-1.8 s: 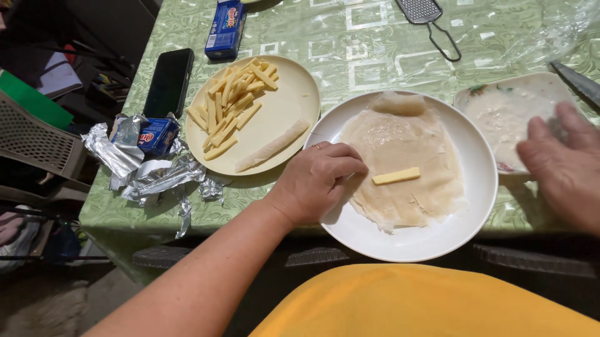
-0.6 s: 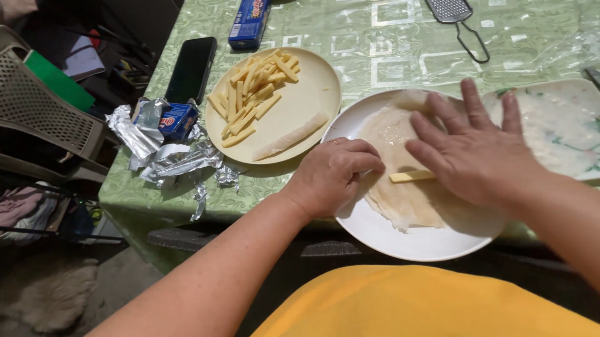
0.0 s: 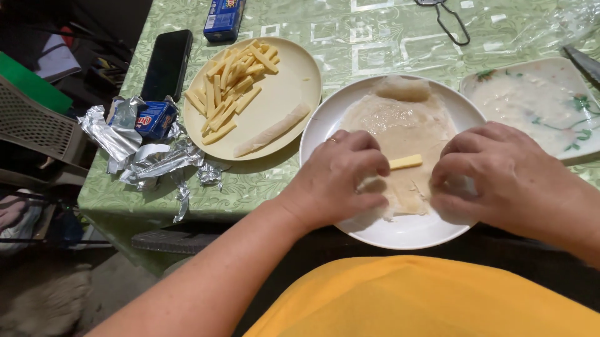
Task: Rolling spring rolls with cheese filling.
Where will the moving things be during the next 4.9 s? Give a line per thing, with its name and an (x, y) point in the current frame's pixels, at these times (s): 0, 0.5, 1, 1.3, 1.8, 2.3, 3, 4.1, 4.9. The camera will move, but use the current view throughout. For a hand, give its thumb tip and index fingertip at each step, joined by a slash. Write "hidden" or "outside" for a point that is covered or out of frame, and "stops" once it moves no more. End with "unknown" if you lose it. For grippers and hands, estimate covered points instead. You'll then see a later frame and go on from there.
cheese stick: (403, 163) (403, 163) (403, 163) (404, 154) (422, 154) (422, 154) hidden hidden hidden
left hand: (379, 193)/(379, 175) (386, 184)/(386, 177) (386, 169)/(389, 160) (390, 179)/(391, 171) (391, 147)/(389, 143) (386, 138)/(383, 137) (378, 131)/(375, 129) (396, 168)/(393, 157) (366, 141)/(363, 134)
right hand: (436, 205)/(442, 183) (439, 156)/(439, 152) (420, 142)/(417, 139) (417, 158)/(417, 146) (423, 199)/(436, 168) (415, 183)/(435, 164) (411, 171)/(417, 155) (412, 171)/(416, 148) (419, 137)/(419, 127)

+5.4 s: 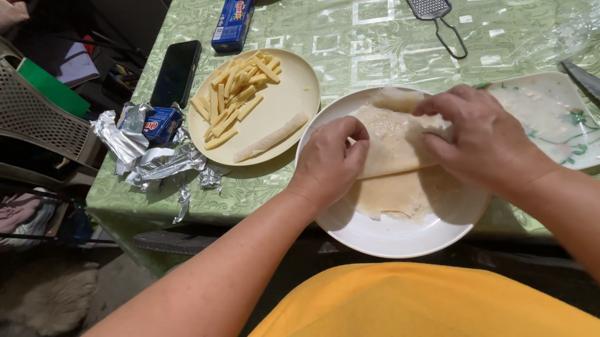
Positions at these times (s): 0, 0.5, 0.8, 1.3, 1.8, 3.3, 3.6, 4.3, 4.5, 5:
spring roll wrapper: (394, 147) (402, 148) (396, 149) (402, 154) (404, 155) (400, 158) (398, 156) (394, 146) (394, 143) (393, 155)
left hand: (362, 142)/(360, 140) (374, 146)/(369, 136) (377, 157)/(369, 130) (381, 181)/(377, 132) (384, 169)/(376, 135) (387, 181)/(382, 178) (384, 173)/(382, 168) (383, 166)/(379, 154) (381, 163)/(378, 152) (378, 170)/(376, 167)
right hand: (422, 137)/(423, 117) (440, 172)/(451, 155) (421, 175)/(424, 157) (428, 176)/(436, 159) (432, 172)/(440, 155) (407, 183)/(413, 166) (409, 172)/(412, 160) (403, 163)/(408, 147) (403, 165)/(404, 145) (406, 172)/(408, 155)

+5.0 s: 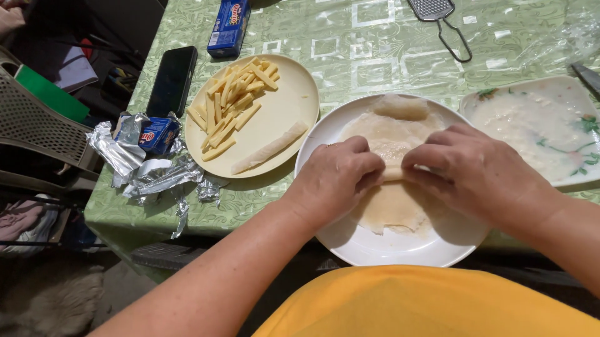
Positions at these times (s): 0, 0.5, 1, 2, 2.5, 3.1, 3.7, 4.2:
spring roll wrapper: (393, 164) (400, 162) (400, 160) (387, 163) (387, 155) (380, 136) (341, 113) (399, 93)
left hand: (377, 180)/(376, 177) (377, 179)/(376, 170) (379, 187)/(379, 162) (378, 184)/(377, 171) (377, 164)/(373, 155) (377, 142)/(372, 131) (318, 102)/(366, 97) (409, 98)/(430, 100)
right hand: (407, 182)/(408, 163) (501, 157)/(517, 122) (500, 157)/(508, 102) (404, 184)/(398, 160) (399, 166)/(401, 150) (383, 154)/(380, 130) (354, 116)/(341, 141) (438, 46)/(428, 78)

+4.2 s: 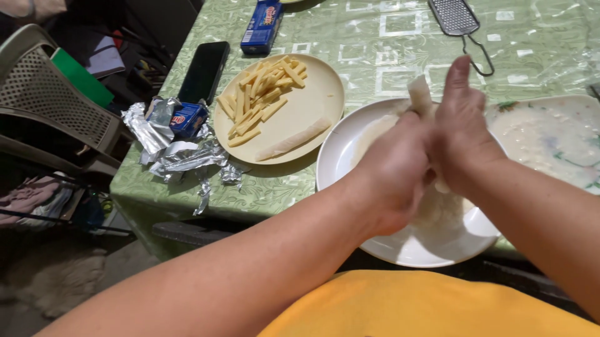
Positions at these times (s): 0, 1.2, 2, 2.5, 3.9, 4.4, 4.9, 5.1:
spring roll wrapper: (422, 101) (309, 125) (302, 132) stops
spring roll wrapper: (439, 206) (439, 206) (439, 206) (419, 178) stops
left hand: (432, 104)/(451, 110) (306, 138)/(304, 126) (374, 156)/(379, 139) (401, 148)/(399, 109) (396, 154)/(397, 128) (285, 138)/(285, 131) (258, 142)/(257, 131) (250, 137)/(251, 131)
right hand: (464, 60)/(449, 92) (432, 101)/(415, 117) (434, 154)/(443, 146) (433, 147)/(434, 145) (441, 160)/(444, 156) (445, 160)/(453, 144) (449, 167)/(455, 160) (451, 167)/(456, 160)

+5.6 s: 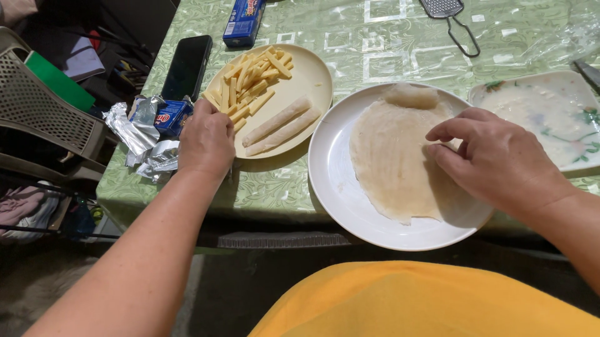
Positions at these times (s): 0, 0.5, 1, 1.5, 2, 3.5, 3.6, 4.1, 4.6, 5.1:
spring roll wrapper: (401, 161) (401, 161) (401, 161) (404, 147) (400, 153) (409, 151) (408, 152) (401, 141) (399, 141) (403, 153)
cheese stick: (238, 124) (262, 91) (423, 151) (421, 169) hidden hidden hidden hidden hidden (413, 146)
left hand: (231, 130)/(229, 130) (255, 101)/(255, 99) (398, 153)/(401, 143) (396, 174)/(400, 170) (399, 187)/(396, 168) (393, 164)/(391, 147) (391, 162)/(393, 144) (388, 144)/(391, 126) (384, 144)/(386, 122) (381, 178)/(396, 140)
right hand: (427, 149)/(436, 143) (494, 128)/(488, 122) (472, 172)/(476, 158) (419, 207)/(418, 191) (413, 161)/(415, 154) (494, 165)/(498, 151) (472, 164)/(475, 143) (410, 180)/(408, 162) (410, 175)/(413, 165) (428, 168)/(427, 153)

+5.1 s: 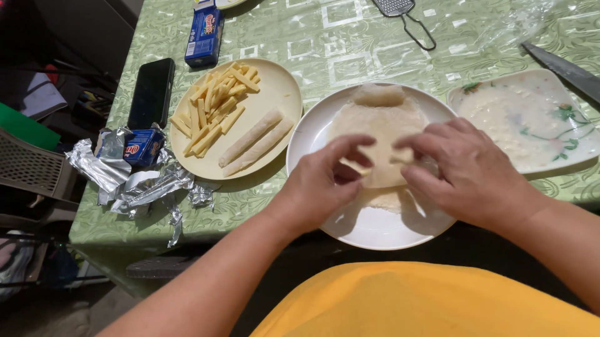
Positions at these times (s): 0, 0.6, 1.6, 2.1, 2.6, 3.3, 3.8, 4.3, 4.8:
spring roll wrapper: (382, 154) (373, 160) (371, 146) (379, 145) (378, 149) (390, 155) (391, 155) (375, 164) (377, 165)
left hand: (363, 183)/(373, 144) (356, 187)/(367, 180) (352, 152)/(352, 139) (373, 178)/(367, 166) (373, 178)/(367, 169) (368, 174)/(361, 171) stops
right hand: (407, 167)/(404, 153) (394, 159)/(401, 155) (386, 158)/(385, 136) (391, 147)/(400, 117) (382, 176)/(390, 159) (433, 161)/(442, 125) (472, 142)/(485, 102) (365, 144)/(356, 114) (368, 146)/(359, 118)

